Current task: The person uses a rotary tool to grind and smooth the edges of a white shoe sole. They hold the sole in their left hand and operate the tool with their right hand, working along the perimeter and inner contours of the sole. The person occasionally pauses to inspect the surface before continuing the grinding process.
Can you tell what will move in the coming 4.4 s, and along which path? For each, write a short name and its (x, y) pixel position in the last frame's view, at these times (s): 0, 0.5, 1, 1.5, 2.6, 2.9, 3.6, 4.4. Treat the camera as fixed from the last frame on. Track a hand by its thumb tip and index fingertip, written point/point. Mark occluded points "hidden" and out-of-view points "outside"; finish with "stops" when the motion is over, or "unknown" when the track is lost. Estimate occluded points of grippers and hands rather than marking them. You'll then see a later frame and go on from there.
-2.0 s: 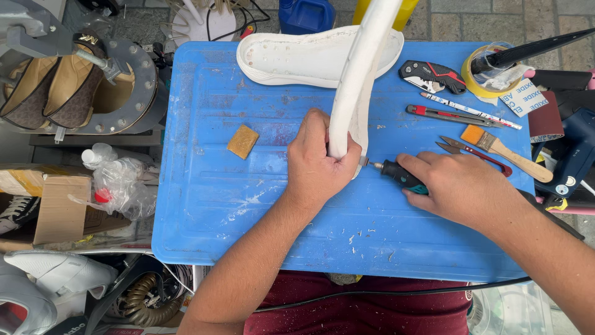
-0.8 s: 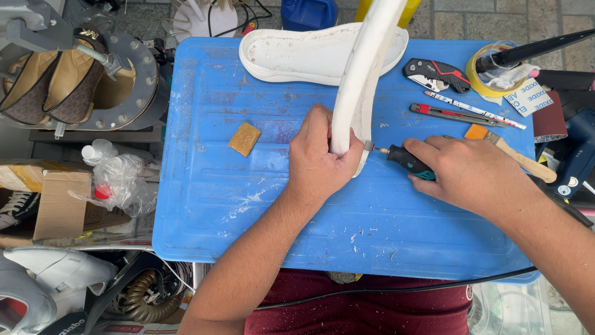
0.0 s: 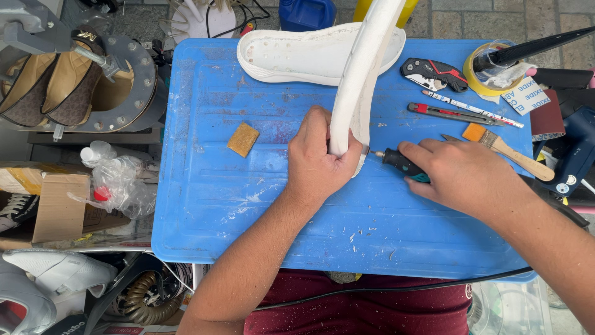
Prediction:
white shoe sole: (361, 71) (361, 71) (369, 67) (354, 70) (348, 72) (347, 71) (311, 66) (348, 78)
teal and black rotary tool: (417, 173) (415, 178) (423, 164) (418, 161) (415, 166) (415, 166) (457, 187) (437, 160)
left hand: (352, 130)/(335, 125) (350, 130)/(334, 124) (350, 131)/(333, 131) (347, 123)/(332, 122) (344, 122)/(332, 110) (344, 122)/(332, 109) (334, 121)/(322, 105) (349, 127)/(336, 99)
right hand: (409, 186)/(399, 146) (407, 191)/(394, 153) (415, 178)/(408, 135) (412, 174)/(406, 133) (407, 180)/(402, 142) (408, 180)/(401, 140) (435, 207)/(437, 155) (425, 176)/(432, 133)

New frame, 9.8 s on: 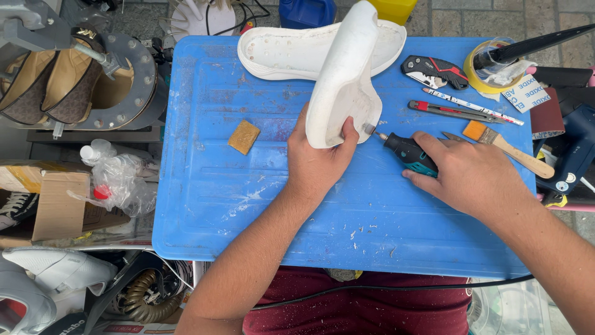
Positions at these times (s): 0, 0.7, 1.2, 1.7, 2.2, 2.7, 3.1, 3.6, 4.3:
right hand: (408, 177)/(419, 139) (413, 174)/(425, 133) (409, 177)/(422, 137) (412, 174)/(425, 133) (412, 176)/(426, 139) (413, 169)/(426, 128) (413, 168)/(422, 127) (411, 172)/(421, 133) (408, 173)/(418, 132)

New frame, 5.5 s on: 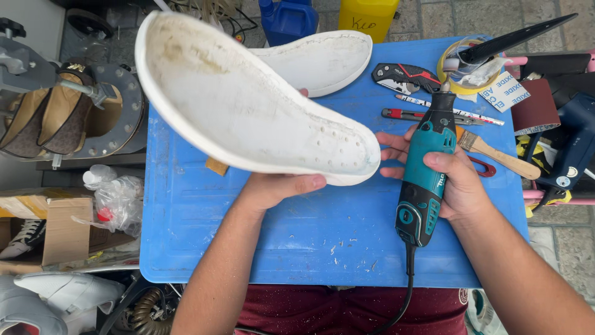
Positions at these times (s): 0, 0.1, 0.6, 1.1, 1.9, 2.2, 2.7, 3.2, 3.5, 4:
white shoe sole: (253, 114) (250, 127) (278, 176) (288, 235) (285, 214) (282, 215) (295, 223) (292, 220) stops
teal and black rotary tool: (427, 169) (427, 171) (415, 176) (410, 181) (461, 176) (412, 177) (401, 173) (401, 172) (400, 173) (404, 171)
left hand: (323, 183)/(300, 104) (329, 190)/(303, 110) (267, 135)/(325, 142) (265, 144)/(311, 183) (287, 127)/(307, 156) (289, 129)/(306, 155) (307, 137)/(315, 164) (314, 140)/(313, 161) stops
right hand: (421, 157)/(406, 132) (420, 158)/(403, 135) (407, 162)/(391, 142) (402, 165)/(386, 146) (420, 190)/(436, 150) (386, 194)/(399, 154) (382, 188)/(389, 152) (382, 190)/(388, 151) (382, 191)/(387, 153) (385, 187)/(392, 149)

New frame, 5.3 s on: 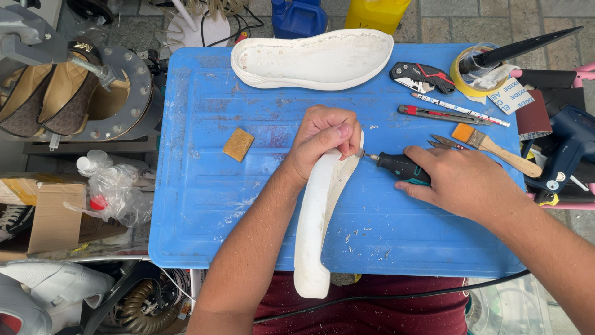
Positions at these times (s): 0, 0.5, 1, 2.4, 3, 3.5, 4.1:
teal and black rotary tool: (419, 174) (417, 176) (417, 173) (415, 169) (417, 165) (413, 164) (410, 165)
right hand: (400, 191)/(408, 157) (398, 192)/(403, 156) (399, 188)/(406, 153) (397, 184)/(408, 150) (397, 179)/(408, 142) (394, 179)/(410, 148) (392, 178)/(410, 150)

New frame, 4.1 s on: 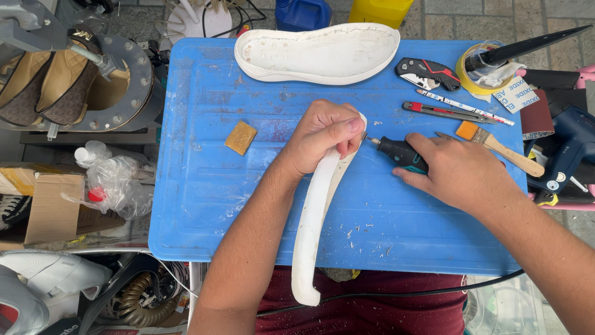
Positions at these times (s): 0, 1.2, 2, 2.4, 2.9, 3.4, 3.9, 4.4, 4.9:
white shoe sole: (316, 205) (312, 199) (315, 200) (315, 200) (318, 201) (319, 203) (322, 203) (320, 203) (276, 160)
teal and black rotary tool: (416, 163) (419, 162) (422, 159) (419, 161) (426, 158) (415, 165) (416, 163) (416, 169) (450, 149)
left hand: (359, 125)/(345, 152) (356, 127)/(344, 149) (361, 127)/(344, 148) (362, 127)/(345, 149) (367, 131)/(344, 150) (368, 131)/(341, 149) (370, 132)/(339, 147) (363, 133)/(338, 146) (280, 80)/(293, 116)
right hand: (398, 175)/(416, 147) (401, 178)/(414, 145) (403, 174)/(420, 141) (401, 175)/(419, 145) (407, 174)/(424, 141) (397, 181)/(411, 147) (398, 177)/(417, 148) (399, 185)/(407, 148) (472, 129)/(440, 123)

